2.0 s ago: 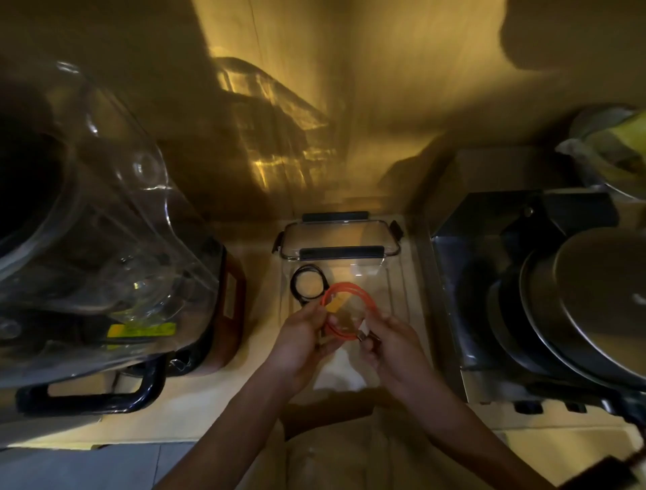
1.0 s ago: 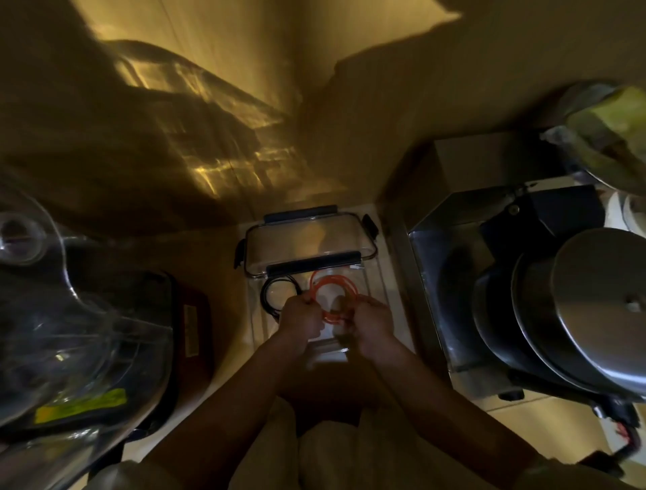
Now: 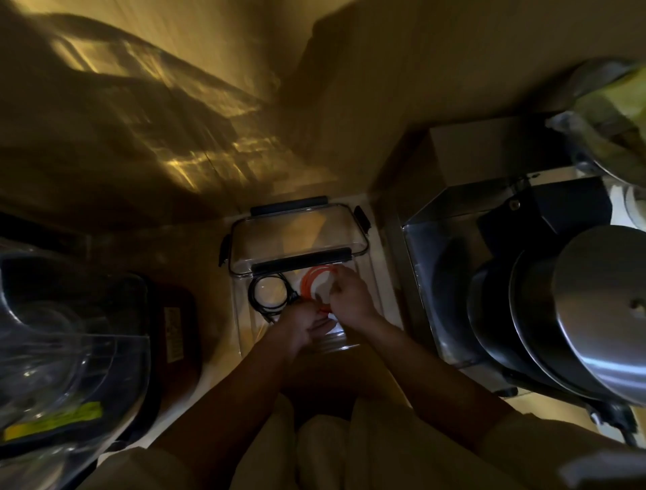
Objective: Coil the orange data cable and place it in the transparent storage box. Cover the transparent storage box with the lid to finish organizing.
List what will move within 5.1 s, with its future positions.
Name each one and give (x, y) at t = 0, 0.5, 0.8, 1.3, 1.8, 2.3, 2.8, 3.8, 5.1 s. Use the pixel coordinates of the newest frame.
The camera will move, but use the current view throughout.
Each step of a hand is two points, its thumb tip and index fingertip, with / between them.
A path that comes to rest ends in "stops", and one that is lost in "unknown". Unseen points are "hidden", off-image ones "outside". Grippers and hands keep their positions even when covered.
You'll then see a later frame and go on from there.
orange data cable: (322, 288) (328, 285) (329, 283) (331, 283) (332, 283) (335, 285) (335, 286) (331, 290) (335, 292)
left hand: (323, 307)/(329, 307) (327, 303)/(334, 303) (326, 301)/(332, 305) (320, 298)/(330, 303) (324, 293)/(333, 300) (324, 303)/(331, 310) (314, 313)/(324, 314) (289, 301)/(283, 292) (242, 260)/(248, 258)
right hand: (334, 287)/(330, 269) (338, 311)/(333, 295) (333, 317)/(329, 312) (327, 321)/(324, 318) (323, 321)/(324, 317) (328, 322)/(330, 324) (330, 323)/(337, 326) (333, 296)/(336, 279) (356, 245)/(351, 243)

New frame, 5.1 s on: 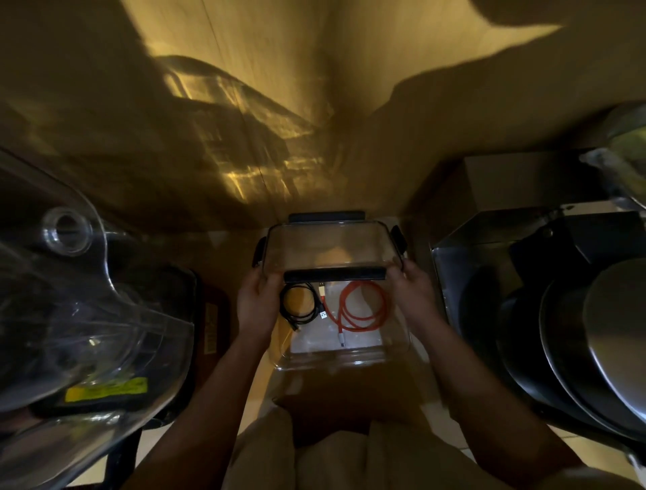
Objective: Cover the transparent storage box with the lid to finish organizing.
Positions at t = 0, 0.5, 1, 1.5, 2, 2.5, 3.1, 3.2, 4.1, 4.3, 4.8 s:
clear lid with black clips: (331, 248) (338, 262) (344, 297) (346, 315) (339, 317) (336, 318) (339, 315) stops
left hand: (279, 266)/(285, 265) (289, 300)/(286, 288) (291, 342)/(263, 295) (303, 370)/(261, 309) (316, 394)/(264, 317) (313, 385)/(259, 324) (318, 383)/(270, 316) (316, 381)/(270, 316) (318, 384)/(269, 295) (319, 382)/(287, 296) (318, 375)/(282, 307)
right hand: (386, 262)/(381, 260) (396, 284)/(409, 269) (408, 326)/(427, 286) (408, 347)/(423, 299) (382, 382)/(409, 315) (372, 380)/(398, 318) (377, 371)/(397, 316) (376, 370)/(397, 315) (378, 370)/(402, 283) (380, 367)/(383, 287) (379, 361)/(393, 290)

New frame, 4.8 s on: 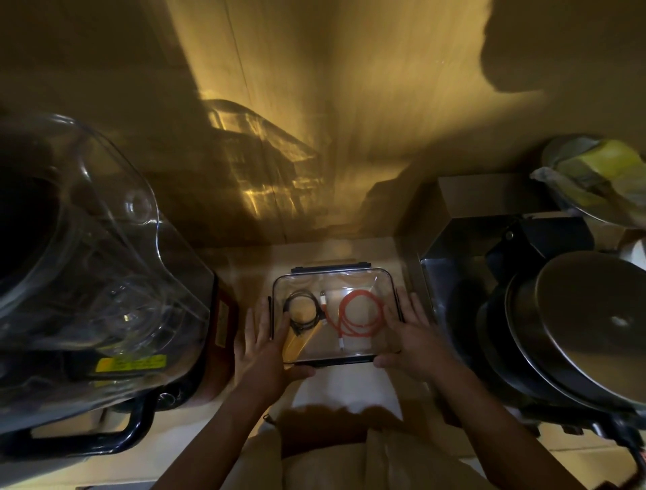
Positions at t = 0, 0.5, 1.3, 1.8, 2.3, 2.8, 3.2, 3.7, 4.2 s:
left hand: (316, 367)/(286, 305) (315, 366)/(280, 309) (314, 378)/(276, 306) (314, 375)/(277, 308) (314, 367)/(277, 307) (319, 373)/(281, 310) (330, 344)/(301, 288) (310, 325)/(316, 264) (317, 323)/(319, 264)
right hand: (373, 358)/(385, 294) (369, 358)/(387, 304) (367, 373)/(392, 298) (363, 366)/(393, 298) (358, 360)/(391, 298) (361, 363)/(386, 302) (345, 350)/(359, 280) (351, 346)/(339, 261) (351, 344)/(336, 258)

